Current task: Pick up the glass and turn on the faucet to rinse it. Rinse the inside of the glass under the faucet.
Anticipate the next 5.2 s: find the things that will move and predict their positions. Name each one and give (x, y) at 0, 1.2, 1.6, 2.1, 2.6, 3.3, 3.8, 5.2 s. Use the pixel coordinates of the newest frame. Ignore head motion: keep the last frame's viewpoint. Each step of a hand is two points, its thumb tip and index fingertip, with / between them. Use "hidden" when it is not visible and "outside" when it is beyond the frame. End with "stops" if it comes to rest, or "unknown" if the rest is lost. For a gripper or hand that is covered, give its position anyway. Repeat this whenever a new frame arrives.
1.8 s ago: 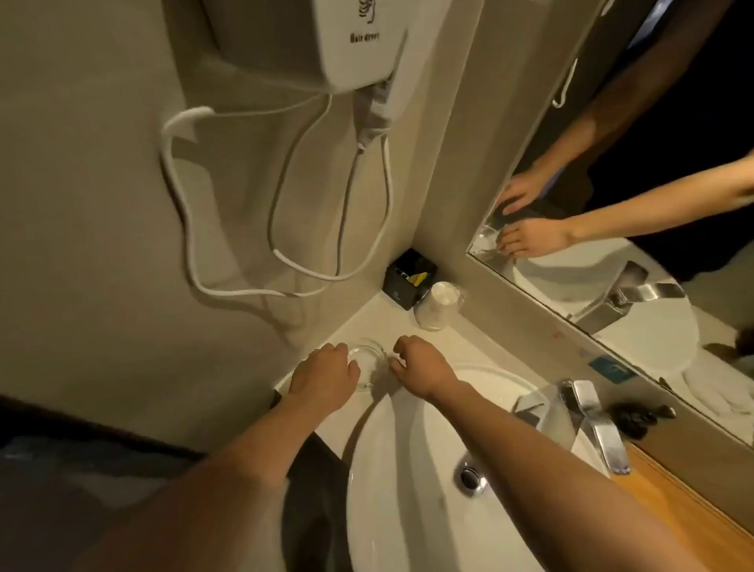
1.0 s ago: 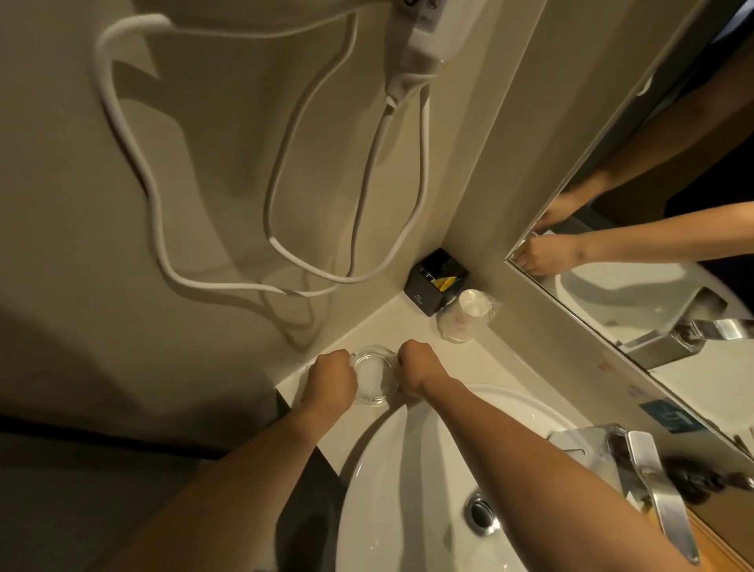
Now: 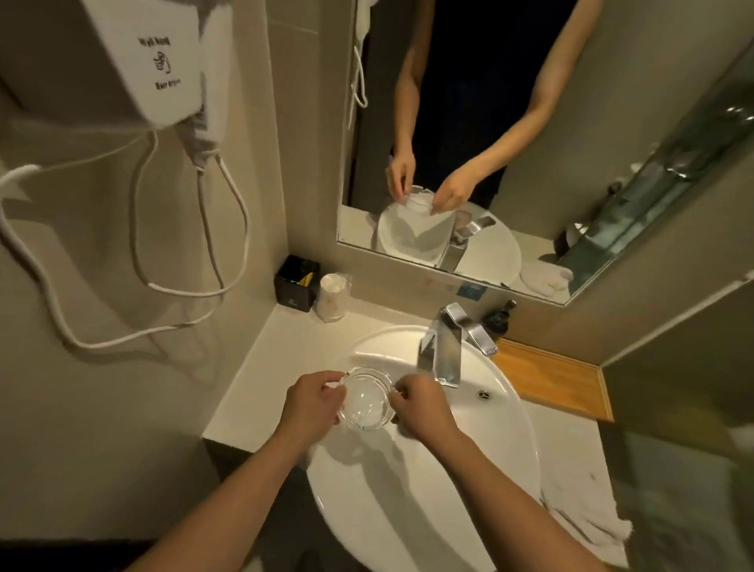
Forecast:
clear round glass dish: (365, 399) (426, 414) (429, 408) (428, 411) (429, 417) (431, 426) (428, 427) (432, 422)
left hand: (338, 389)/(344, 376) (400, 409)/(404, 401) (403, 404)/(406, 393) (402, 410)/(403, 404) (410, 409)/(411, 406) (411, 425)/(408, 418) (410, 426)/(411, 414) (414, 413)/(409, 415)
right hand: (399, 397)/(401, 410) (478, 351)/(488, 351) (479, 336)/(478, 323) (448, 415)/(443, 442) (449, 419)/(447, 438) (451, 432)/(449, 447) (451, 432)/(440, 432) (449, 420)/(439, 412)

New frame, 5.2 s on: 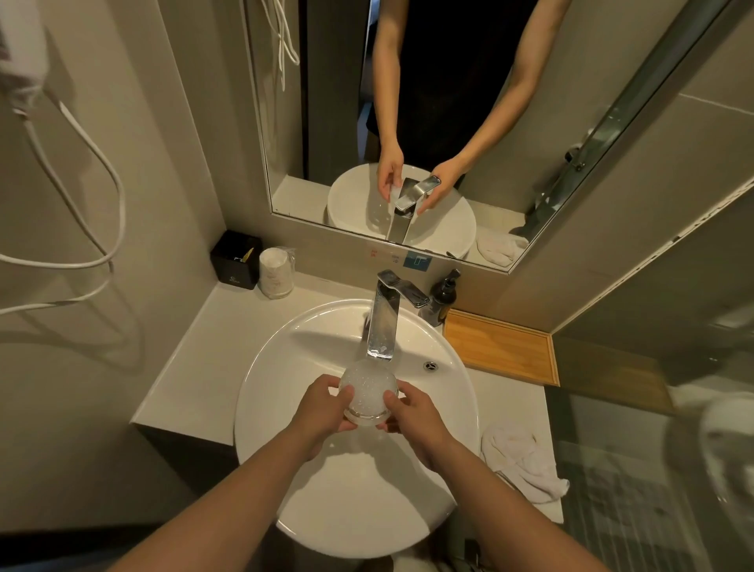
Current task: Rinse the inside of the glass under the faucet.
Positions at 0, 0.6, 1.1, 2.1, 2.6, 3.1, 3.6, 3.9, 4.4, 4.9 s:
left hand: (350, 386)/(347, 388) (356, 393)/(359, 399) (355, 396)/(361, 391) (356, 395)/(350, 392) (350, 399)/(354, 397) (351, 395)/(347, 391) (346, 398)/(347, 393) (342, 392)/(347, 387) (349, 386)/(347, 380) (352, 384)/(345, 380)
right hand: (385, 392)/(376, 384) (389, 393)/(376, 408) (385, 393)/(377, 399) (389, 394)/(378, 396) (392, 395)/(385, 403) (388, 400)/(381, 410) (389, 400)/(380, 407) (389, 396)/(376, 395) (388, 389)/(381, 381) (387, 384)/(383, 381)

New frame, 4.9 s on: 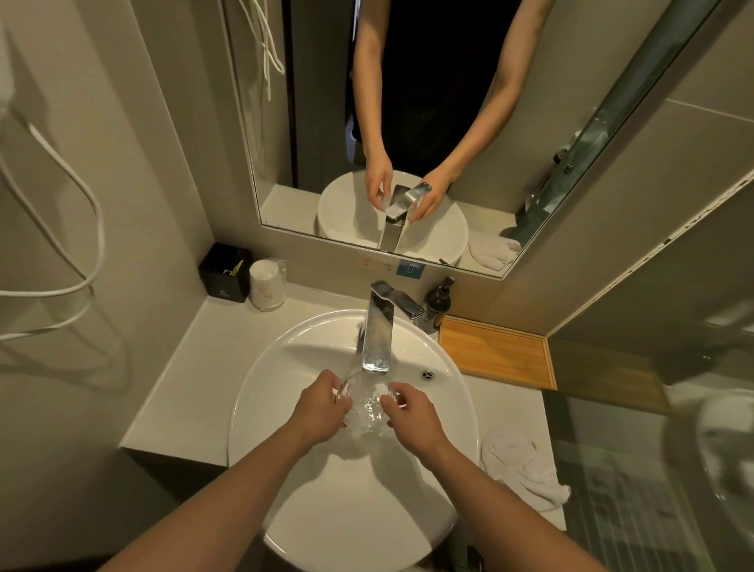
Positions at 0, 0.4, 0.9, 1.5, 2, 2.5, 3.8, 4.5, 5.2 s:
left hand: (348, 398)/(341, 394) (343, 395)/(342, 391) (337, 403)/(344, 397) (353, 418)/(356, 404) (334, 396)/(345, 391) (354, 392)/(355, 378) (356, 401)/(359, 379) (358, 402)/(359, 380) (351, 407)/(356, 384)
right hand: (384, 397)/(379, 394) (385, 398)/(380, 399) (381, 405)/(381, 401) (373, 403)/(373, 408) (374, 404)/(374, 384) (377, 404)/(378, 381) (372, 401)/(371, 373) (373, 401)/(368, 373) (381, 407)/(376, 378)

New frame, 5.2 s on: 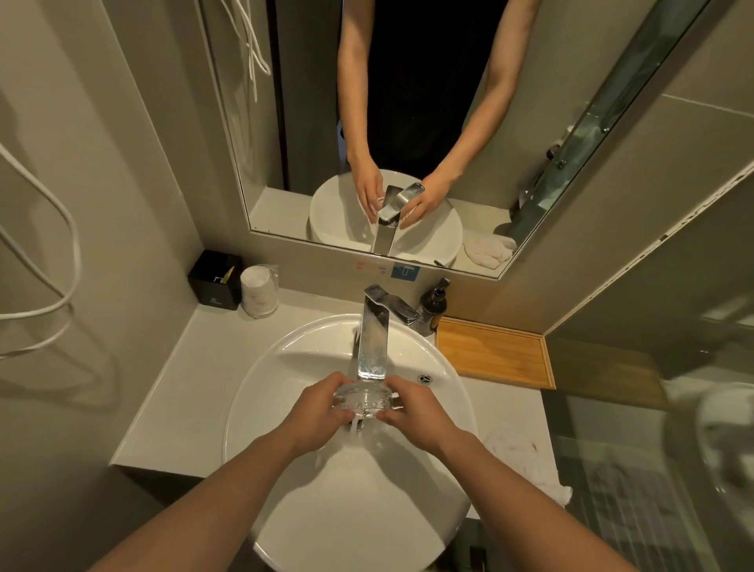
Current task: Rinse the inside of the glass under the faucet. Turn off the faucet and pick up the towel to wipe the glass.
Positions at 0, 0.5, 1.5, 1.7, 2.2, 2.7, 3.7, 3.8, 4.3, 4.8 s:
clear round glass dish: (365, 400) (366, 399) (368, 410) (365, 411) (365, 407) (362, 411) (353, 419) (355, 419) (374, 433) (398, 442)
left hand: (348, 415)/(352, 392) (350, 416)/(355, 392) (358, 424)/(367, 389) (354, 430)/(362, 386) (346, 406)/(352, 400) (349, 414)/(345, 394) (336, 427)/(337, 398) (338, 428)/(338, 400) (358, 439)/(362, 412) (380, 443)/(384, 432)
right hand: (378, 414)/(372, 384) (374, 416)/(371, 384) (380, 394)/(373, 403) (380, 401)/(378, 410) (378, 411)/(378, 397) (376, 421)/(377, 397) (420, 383)/(420, 332) (411, 398)/(420, 358) (394, 442)/(392, 423) (420, 443)/(414, 432)

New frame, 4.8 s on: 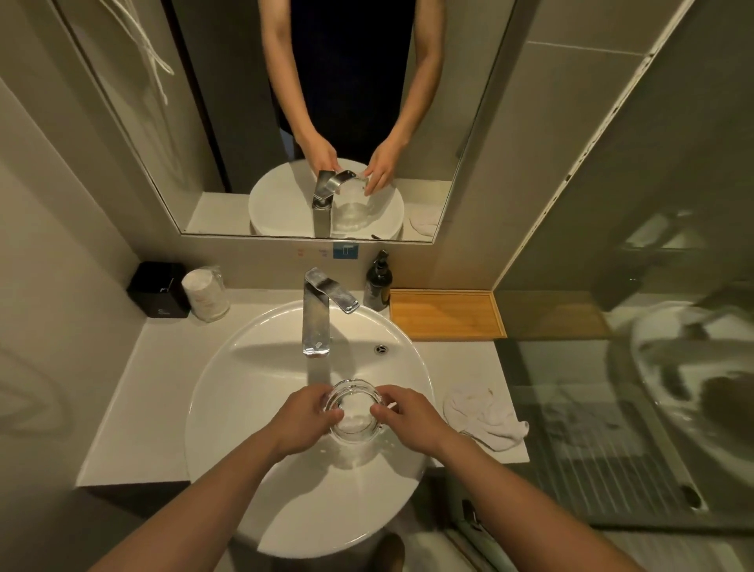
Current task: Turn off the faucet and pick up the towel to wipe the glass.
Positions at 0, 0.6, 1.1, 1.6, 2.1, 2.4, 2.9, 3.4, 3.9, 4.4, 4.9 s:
clear round glass dish: (355, 409) (406, 381) (463, 373) (437, 370) (443, 371) (456, 370) (457, 370) (460, 372) (458, 376) (454, 380) (462, 379)
small white towel: (484, 420) (484, 420) (484, 420) (472, 411) (506, 357) (483, 349) (464, 363) (467, 366) (464, 371) stops
left hand: (336, 413)/(340, 403) (391, 393)/(393, 369) (447, 371)/(449, 375) (421, 365)/(418, 351) (427, 363)/(426, 350) (437, 357)/(436, 342) (432, 362)/(429, 347) (440, 363)/(437, 347) (437, 357)/(449, 364) (443, 358)/(447, 363) (444, 357)/(452, 365)
right hand: (374, 405)/(369, 397) (424, 399)/(424, 369) (484, 397)/(484, 368) (475, 397)/(491, 391) (518, 352)/(526, 346) (491, 349)/(496, 339) (477, 357)/(473, 331) (459, 357)/(475, 339) (460, 356)/(467, 342) (463, 362)/(471, 339) (466, 367)/(472, 338)

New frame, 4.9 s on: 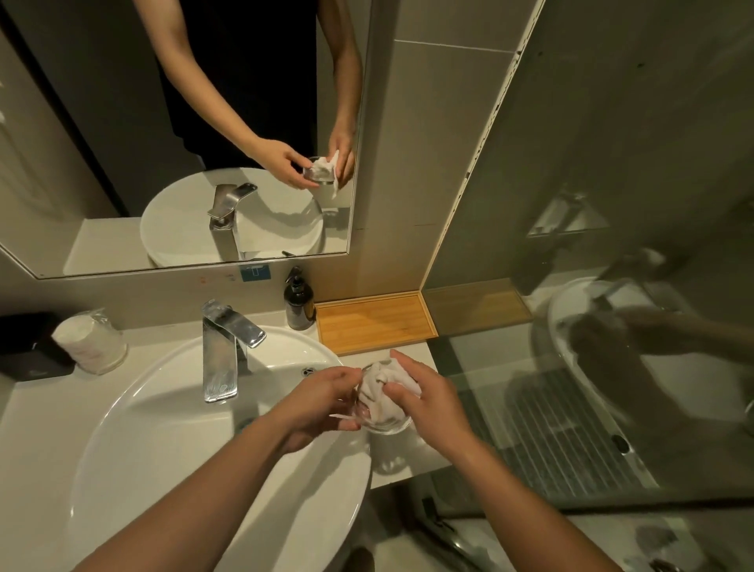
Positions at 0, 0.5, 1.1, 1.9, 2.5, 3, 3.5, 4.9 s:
clear round glass dish: (385, 397) (387, 389) (384, 388) (385, 394) (390, 386) (389, 392) (387, 396) (405, 390)
small white towel: (386, 390) (390, 383) (390, 383) (389, 386) (392, 380) (392, 388) (393, 388) (418, 426)
left hand: (363, 377)/(374, 383) (367, 386)/(380, 393) (365, 384)/(378, 393) (363, 380)/(372, 390) (366, 375)/(375, 390) (364, 386)/(378, 396) (364, 383)/(372, 395) (381, 378)/(388, 387)
right hand: (388, 384)/(393, 351) (393, 376)/(412, 353) (392, 375)/(410, 355) (390, 379)/(398, 353) (396, 375)/(408, 351) (400, 378)/(415, 362) (397, 379)/(405, 355) (438, 371)/(401, 373)

